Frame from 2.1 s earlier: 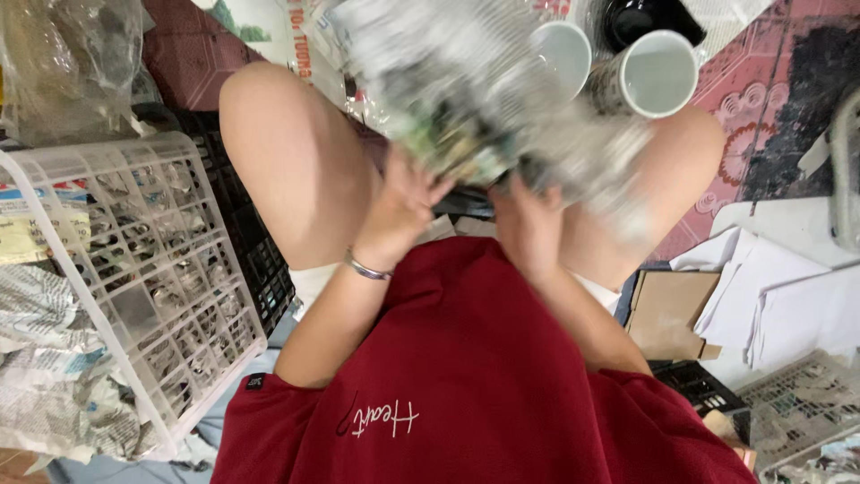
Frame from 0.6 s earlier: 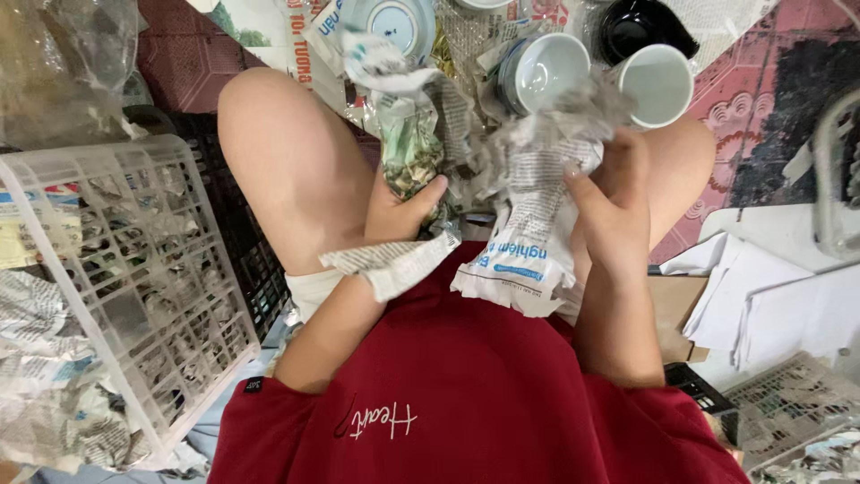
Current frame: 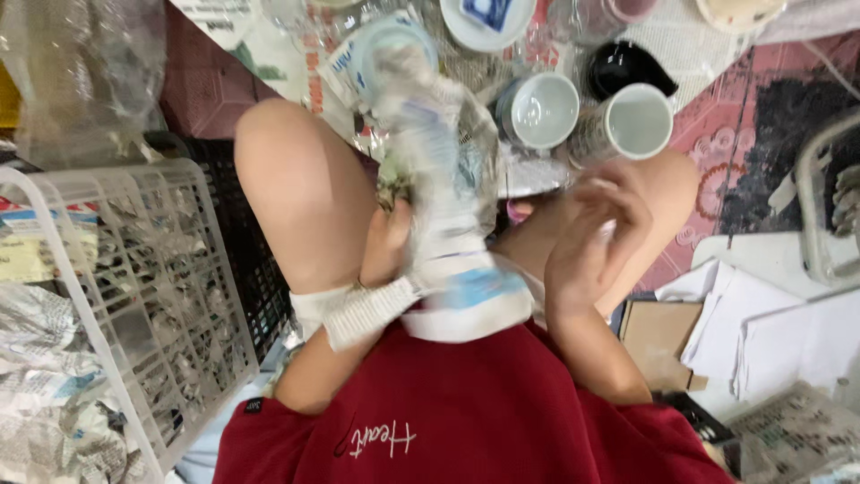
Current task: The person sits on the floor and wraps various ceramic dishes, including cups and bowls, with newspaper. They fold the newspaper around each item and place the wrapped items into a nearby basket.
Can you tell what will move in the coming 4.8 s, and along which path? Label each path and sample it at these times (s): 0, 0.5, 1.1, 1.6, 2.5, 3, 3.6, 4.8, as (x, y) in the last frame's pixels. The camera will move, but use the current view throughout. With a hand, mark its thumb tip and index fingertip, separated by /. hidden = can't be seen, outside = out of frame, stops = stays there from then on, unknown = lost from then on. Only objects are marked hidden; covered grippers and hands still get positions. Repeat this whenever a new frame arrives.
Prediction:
newspaper sheet with blue stripe: (450, 229) (380, 238) (378, 257) (399, 236) (515, 238) (485, 273) (406, 266) (394, 205)
newspaper sheet with colour photos: (403, 155) (417, 115) (382, 139) (393, 116) (374, 125) (397, 127) (377, 120) (369, 116)
small clear glass: hidden hidden hidden hidden hidden hidden (475, 179) (742, 43)
left hand: (418, 215)/(424, 199) (407, 241)/(417, 222) (408, 239)/(419, 221) (415, 226)/(427, 211) (369, 155)/(383, 190) (410, 176)/(414, 194) (419, 203)/(422, 176) (383, 185)/(382, 170)
right hand: (590, 222)/(588, 198) (456, 216)/(470, 185) (424, 226)/(436, 184) (444, 219)/(457, 191) (485, 251)/(458, 190) (477, 206)/(469, 189) (487, 225)/(498, 199) (704, 43)/(736, 39)

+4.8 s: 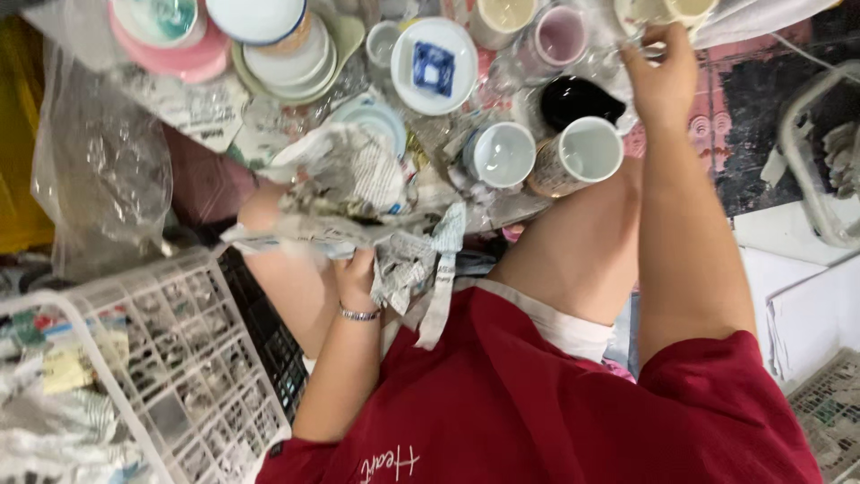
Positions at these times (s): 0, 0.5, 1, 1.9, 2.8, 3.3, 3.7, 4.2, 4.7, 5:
newspaper sheet with blue stripe: (383, 255) (406, 314) (472, 303) (543, 255) (563, 226) (522, 252) (497, 247) (567, 241) (478, 275) (535, 231)
newspaper sheet with colour photos: (343, 181) (356, 185) (357, 218) (364, 238) (353, 237) (366, 244) (377, 246) (346, 238) (365, 257) (319, 268)
small clear glass: (650, 48) (615, 76) (615, 76) hidden hidden hidden hidden hidden hidden hidden
left hand: (369, 240)/(365, 226) (413, 278)/(415, 241) (369, 257)/(351, 214) (311, 251)/(294, 230) (314, 256)/(280, 231) (380, 262)/(367, 230) (423, 259)/(413, 234) (389, 249)/(379, 230) (390, 267)/(385, 240) (306, 278)/(299, 239)
right hand: (620, 54)/(647, 43) (473, 277)/(502, 192) (472, 270)/(459, 258) (540, 221)/(522, 198) (618, 179)/(597, 148) (590, 203)/(566, 169) (514, 192)/(479, 179) (598, 202)/(582, 173) (506, 209)/(502, 177) (520, 211)/(523, 172)

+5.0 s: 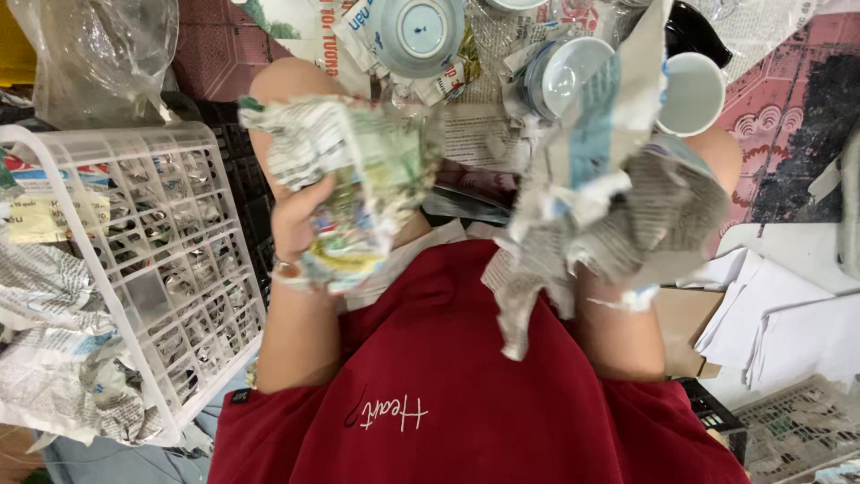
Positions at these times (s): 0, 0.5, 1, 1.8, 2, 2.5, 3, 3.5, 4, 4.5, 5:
newspaper sheet with blue stripe: (605, 195) (502, 182) (517, 193) (479, 216) (475, 222) (454, 224) (478, 166) (489, 195) (492, 182) (484, 188) (472, 262)
newspaper sheet with colour photos: (349, 175) (395, 203) (416, 148) (421, 142) (410, 141) (492, 170) (584, 203) (420, 148) (408, 160) (415, 107) (475, 235)
left hand: (334, 182)/(334, 136) (432, 190)/(437, 158) (456, 207)/(457, 169) (457, 236)/(463, 178) (459, 232)/(455, 175) (444, 230)/(439, 177) (435, 198)/(433, 153) (427, 199)/(431, 180) (443, 222)/(447, 171) (432, 220)/(438, 202) (417, 217)/(422, 221)
right hand: (597, 166)/(613, 123) (521, 175)/(545, 137) (527, 157)/(590, 132) (489, 202)/(532, 139) (518, 194)/(553, 138) (520, 182)/(495, 161) (634, 210)/(579, 132) (564, 253)/(548, 199) (546, 207)/(547, 177) (540, 219)/(542, 195) (547, 247)/(535, 217)

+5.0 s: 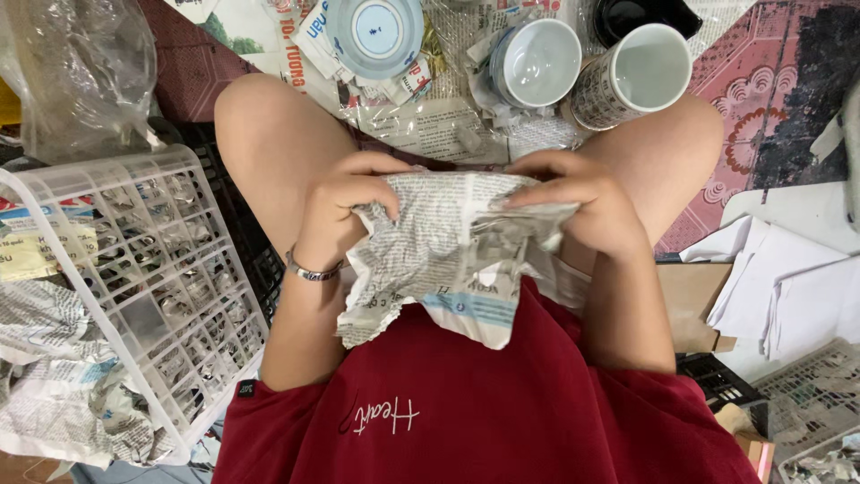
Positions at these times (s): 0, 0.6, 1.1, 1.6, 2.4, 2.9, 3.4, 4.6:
newspaper sheet with blue stripe: (450, 249) (441, 257) (436, 218) (453, 157) (653, 69) (547, 129) (498, 130) (426, 201)
newspaper sheet with colour photos: (450, 222) (441, 244) (430, 210) (505, 169) (715, 53) (591, 125) (521, 132) (399, 175)
left hand: (390, 209)/(394, 213) (450, 224)/(462, 220) (413, 167)/(433, 159) (401, 159)/(406, 159) (347, 172)/(382, 135) (495, 277)/(496, 220) (446, 189)/(461, 172) (410, 171)/(423, 145)
right hand: (526, 226)/(510, 197) (459, 245)/(446, 194) (438, 196)/(446, 181) (433, 210)/(435, 200) (614, 155)/(598, 123) (577, 168)/(584, 142) (513, 187)/(518, 156) (475, 223)/(524, 162)

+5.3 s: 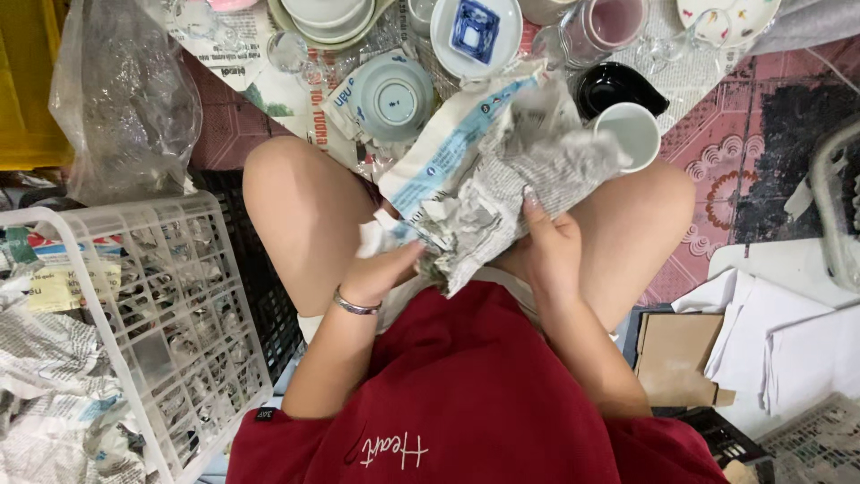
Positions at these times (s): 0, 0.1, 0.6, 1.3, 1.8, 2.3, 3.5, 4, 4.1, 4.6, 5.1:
newspaper sheet with blue stripe: (490, 175) (498, 178) (488, 230) (481, 215) (476, 214) (475, 214) (510, 176) (451, 289) (448, 291) (474, 203) (491, 177)
newspaper sheet with colour photos: (511, 181) (518, 184) (494, 224) (481, 209) (476, 208) (475, 208) (517, 176) (451, 282) (448, 284) (500, 192) (503, 178)
left hand: (415, 235)/(421, 193) (362, 228)/(392, 168) (440, 227)/(428, 173) (431, 227)/(436, 199) (441, 209)/(419, 175) (443, 202)/(402, 154) (489, 247)/(484, 195) (459, 296)/(469, 253) (449, 301)/(460, 252) (426, 267)/(440, 214) (427, 221)/(412, 193)
right hand: (533, 205)/(520, 197) (537, 208)/(528, 196) (530, 234)/(522, 219) (490, 252)/(523, 190) (502, 232)/(506, 211) (510, 235)/(502, 214) (551, 204)/(539, 193) (512, 304)/(503, 282) (503, 320)/(490, 298) (523, 231)/(527, 205) (526, 221)/(530, 200)

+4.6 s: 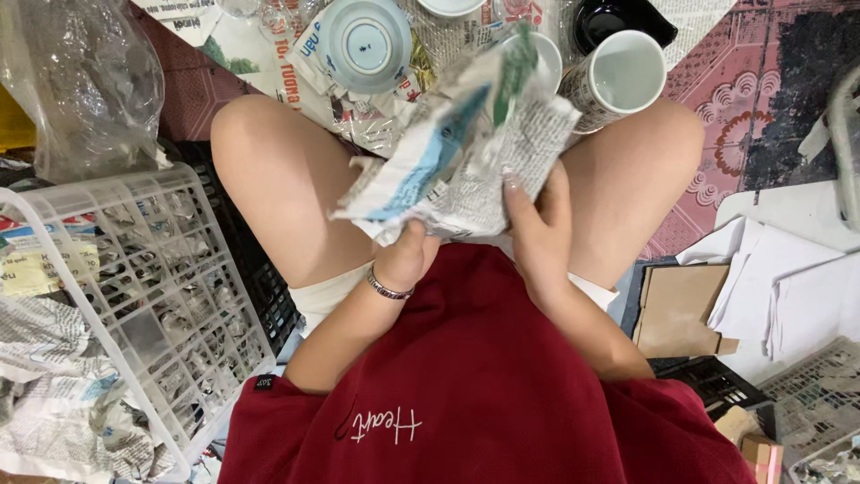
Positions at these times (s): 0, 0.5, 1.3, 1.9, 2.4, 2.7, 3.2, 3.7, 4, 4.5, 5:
newspaper sheet with blue stripe: (464, 155) (481, 127) (441, 164) (464, 195) (462, 229) (460, 226) (469, 211) (469, 218) (477, 193) (469, 203) (463, 205)
newspaper sheet with colour photos: (490, 141) (495, 127) (434, 164) (458, 195) (462, 229) (460, 226) (469, 211) (469, 218) (484, 207) (476, 224) (470, 221)
left hand: (416, 225)/(429, 169) (416, 178)/(399, 150) (423, 190)/(400, 133) (453, 222)/(427, 148) (477, 230)/(467, 212) (474, 225)/(462, 216) (472, 234)/(472, 215) (451, 216)/(454, 206) (427, 208)/(410, 149) (446, 237)/(453, 177) (461, 225)/(410, 151)
right hand: (516, 183)/(520, 155) (519, 172)/(524, 149) (490, 200)/(490, 167) (508, 186)/(510, 164) (497, 182)/(497, 161) (478, 200)/(482, 163) (482, 181)/(496, 139) (487, 209)/(482, 194) (504, 212)/(497, 187) (490, 244)/(479, 215) (501, 232)/(483, 205)

